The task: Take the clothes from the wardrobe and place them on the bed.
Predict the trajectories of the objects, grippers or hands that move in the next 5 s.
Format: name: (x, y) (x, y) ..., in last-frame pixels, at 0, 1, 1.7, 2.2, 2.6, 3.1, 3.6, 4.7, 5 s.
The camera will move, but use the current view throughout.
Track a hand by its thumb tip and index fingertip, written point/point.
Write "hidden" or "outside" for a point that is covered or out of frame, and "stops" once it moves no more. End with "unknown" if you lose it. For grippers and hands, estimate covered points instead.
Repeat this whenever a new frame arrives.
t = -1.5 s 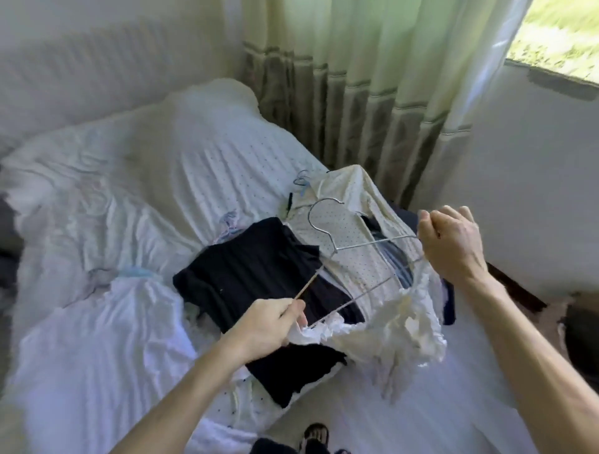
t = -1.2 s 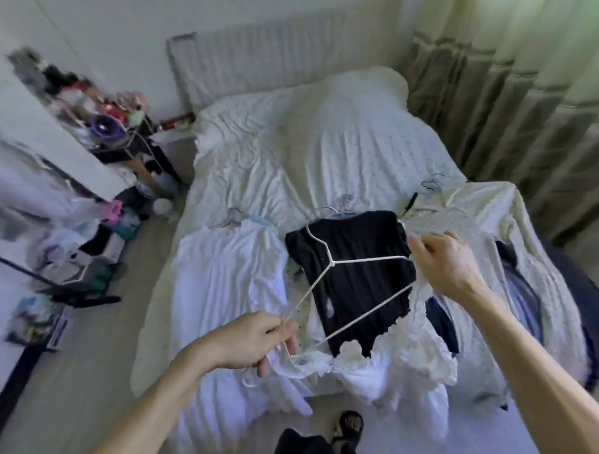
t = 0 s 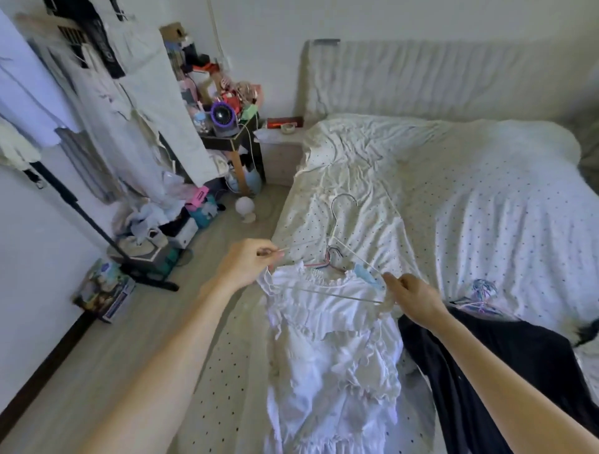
white ruffled strap top on wire hanger: (335, 379) (324, 328) (352, 329) stops
left hand: (285, 252)/(282, 261) (307, 264)/(307, 263) (338, 294)/(335, 285) outside unknown
right hand: (385, 272)/(399, 300) (365, 282)/(365, 279) (427, 340)/(430, 322) outside unknown

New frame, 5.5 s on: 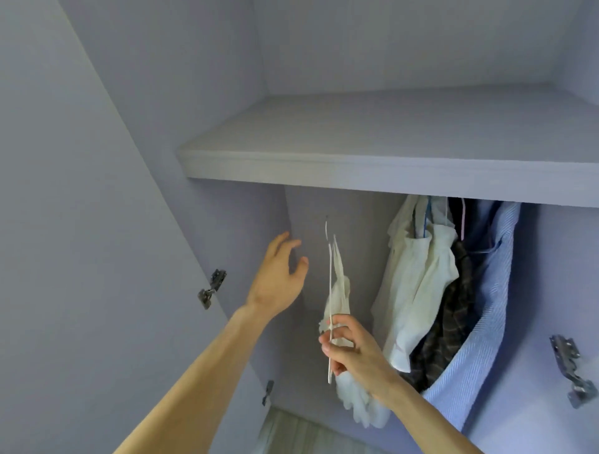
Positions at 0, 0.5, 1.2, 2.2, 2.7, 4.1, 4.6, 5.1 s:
cream camisole on white hanger: (350, 384) outside hidden hidden hidden hidden hidden hidden
left hand: (304, 256)/(298, 237) (186, 426)/(206, 425) unknown
right hand: (324, 346)/(326, 329) (235, 436)/(235, 410) unknown

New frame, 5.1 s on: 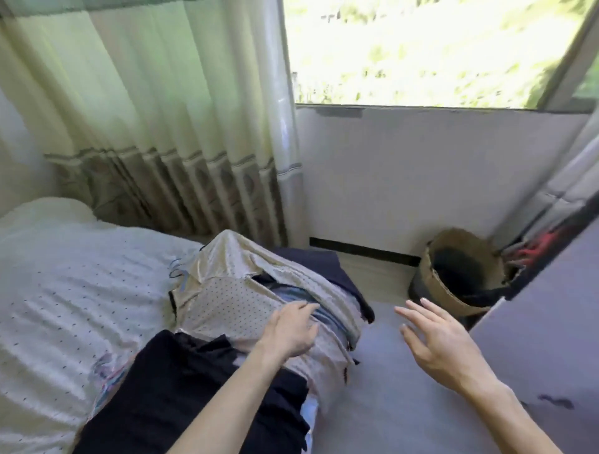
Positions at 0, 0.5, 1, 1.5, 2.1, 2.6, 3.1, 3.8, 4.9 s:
left hand: (318, 321)/(318, 301) (498, 300)/(511, 293) outside unknown
right hand: (401, 326)/(395, 306) outside outside unknown

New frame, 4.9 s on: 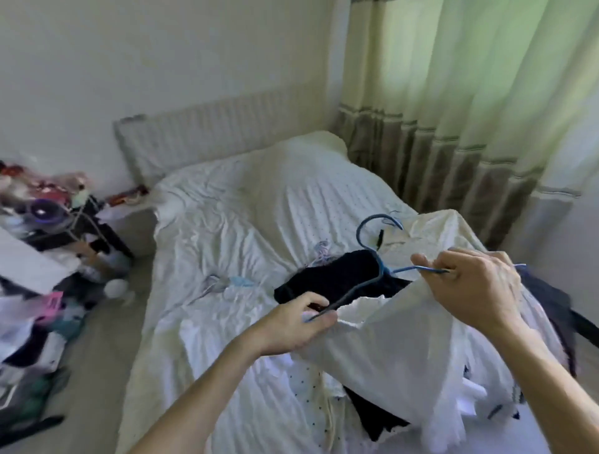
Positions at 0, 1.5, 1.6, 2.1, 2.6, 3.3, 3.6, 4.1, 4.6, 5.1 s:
long white skirt on blue hanger: (393, 360) (186, 315) (195, 326) (205, 348) stops
left hand: (343, 312)/(337, 309) (163, 293)/(164, 290) (172, 303)/(173, 301) (187, 332)/(186, 318) (356, 315)/(362, 292) outside unknown
right hand: (418, 252)/(453, 282) (214, 288)/(224, 274) (220, 315)/(226, 296) (241, 322)/(245, 309) (412, 325)/(409, 312) outside unknown

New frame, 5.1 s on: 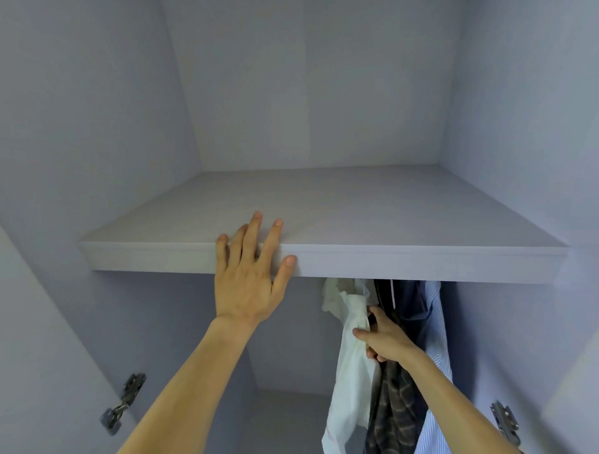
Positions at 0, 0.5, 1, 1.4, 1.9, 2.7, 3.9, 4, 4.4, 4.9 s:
white pleated mini skirt on white hanger: (351, 365) (336, 378) (303, 408) outside hidden hidden hidden hidden hidden hidden
left hand: (286, 256)/(273, 223) (288, 256)/(270, 227) (266, 334)/(265, 317) outside unknown
right hand: (356, 332)/(362, 313) (341, 321)/(339, 291) (293, 436)/(292, 379) outside unknown

